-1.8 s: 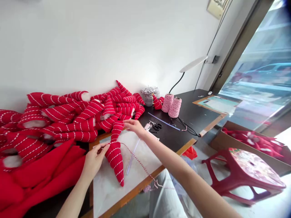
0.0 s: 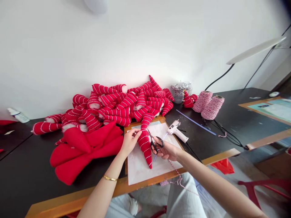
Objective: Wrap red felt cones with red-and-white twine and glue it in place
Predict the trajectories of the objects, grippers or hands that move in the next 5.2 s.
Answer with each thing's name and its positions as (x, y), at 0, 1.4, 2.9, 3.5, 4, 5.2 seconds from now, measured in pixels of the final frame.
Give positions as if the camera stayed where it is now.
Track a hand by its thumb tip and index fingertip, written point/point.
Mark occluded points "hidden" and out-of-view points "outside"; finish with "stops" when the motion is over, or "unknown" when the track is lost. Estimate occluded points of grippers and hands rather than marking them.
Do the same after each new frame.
twine-wrapped red felt cone: (145, 146) (145, 147) (142, 145) (141, 146) stops
black-handled scissors: (154, 142) (158, 128) (161, 124) stops
red-and-white twine strand: (173, 167) (168, 158) stops
right hand: (152, 136)/(153, 149) (152, 131)/(158, 135) (144, 133)/(144, 134) (143, 134)/(143, 134) (143, 134)/(145, 134) (164, 148)/(159, 144)

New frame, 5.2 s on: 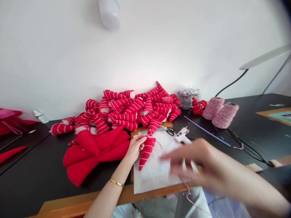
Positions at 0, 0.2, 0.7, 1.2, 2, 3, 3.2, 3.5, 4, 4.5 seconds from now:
white hot glue gun: (182, 136) (182, 136) (189, 126) (181, 118) (164, 134) stops
red-and-white twine strand: (163, 149) (163, 149) (197, 163) hidden hidden hidden hidden hidden hidden hidden
right hand: (173, 156)/(167, 151) (184, 141)/(183, 137) (189, 132)/(188, 129) (174, 122)/(173, 125) (160, 139)/(165, 147) (160, 140)/(166, 147) (160, 140)/(166, 146) (159, 140)/(166, 145) (161, 140)/(167, 145) (159, 141)/(166, 150)

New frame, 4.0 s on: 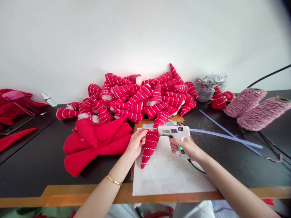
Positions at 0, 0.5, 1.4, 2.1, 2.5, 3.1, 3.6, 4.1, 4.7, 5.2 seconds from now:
white hot glue gun: (176, 133) (173, 134) (172, 134) (182, 129) (169, 128) (175, 126) (167, 134) (166, 133) (166, 133) (170, 131)
left hand: (148, 131)/(146, 130) (150, 131)/(147, 131) (149, 132)/(147, 131) (147, 129)/(149, 127) (151, 131)/(151, 136) (148, 129)/(149, 131) stops
right hand: (168, 139)/(174, 146) (166, 141)/(173, 151) (166, 141)/(174, 149) (172, 133)/(174, 135) (160, 136)/(161, 132) (164, 130)/(165, 131) (159, 139)/(164, 145) (159, 138)/(164, 145) (159, 139)/(165, 145) (162, 137)/(166, 144)

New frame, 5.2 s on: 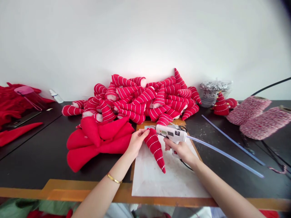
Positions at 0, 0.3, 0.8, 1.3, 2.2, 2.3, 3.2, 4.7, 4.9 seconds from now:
white hot glue gun: (172, 134) (170, 135) (168, 138) (183, 127) (179, 129) (176, 135) (171, 137) stops
left hand: (150, 131)/(150, 131) (151, 131)/(151, 132) (150, 131)/(150, 132) (152, 133)/(144, 129) (151, 126)/(149, 125) unknown
right hand: (164, 139)/(167, 146) (163, 139)/(165, 144) (160, 142)/(158, 138) (173, 128)/(173, 130) (171, 132)/(171, 139) (167, 138)/(167, 145) (163, 142)/(164, 146) stops

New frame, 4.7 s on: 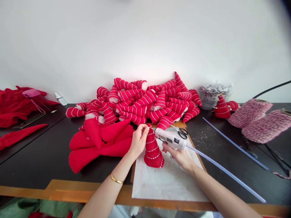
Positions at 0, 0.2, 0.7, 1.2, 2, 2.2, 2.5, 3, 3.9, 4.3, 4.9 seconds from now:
twine-wrapped red felt cone: (152, 151) (152, 151) (152, 152) (152, 152) (152, 152) (152, 151) (152, 152) (153, 153) (156, 160) (137, 126) (129, 101)
white hot glue gun: (171, 139) (171, 139) (171, 139) (171, 139) (171, 139) (171, 139) (176, 138) (176, 138) (178, 133) (182, 130) (182, 131)
left hand: (149, 128)/(148, 130) (148, 127)/(148, 130) (148, 127)/(148, 130) (148, 127)/(148, 130) (149, 128)/(148, 130) (150, 128)/(148, 131) (151, 129)/(149, 131) (153, 130)/(148, 131) (165, 140)/(155, 137) (126, 107)/(119, 110) (137, 97)/(136, 95)
right hand: (163, 143)/(165, 148) (163, 143)/(165, 148) (163, 143)/(166, 150) (163, 143)/(166, 151) (163, 142)/(166, 150) (163, 142)/(166, 150) (166, 141)/(168, 150) (165, 139)/(167, 143) (167, 136)/(167, 138) (178, 127)/(174, 134) (178, 129)/(175, 135)

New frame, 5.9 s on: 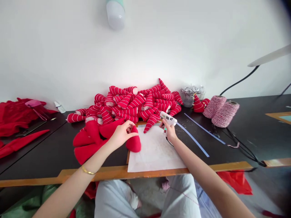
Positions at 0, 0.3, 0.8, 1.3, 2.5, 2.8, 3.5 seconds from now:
white hot glue gun: (169, 119) (163, 121) (175, 117) (158, 131) (155, 132) stops
plain red felt cone: (133, 139) (141, 136) (137, 133) (136, 135) stops
left hand: (138, 133)/(136, 128) (143, 124)/(143, 125) (135, 124)/(136, 123) (135, 124)/(135, 124) (138, 126)/(136, 126) stops
right hand: (163, 120)/(163, 123) (158, 122)/(157, 128) (166, 117)/(168, 118) (148, 135)/(149, 136) (148, 135)/(151, 139) stops

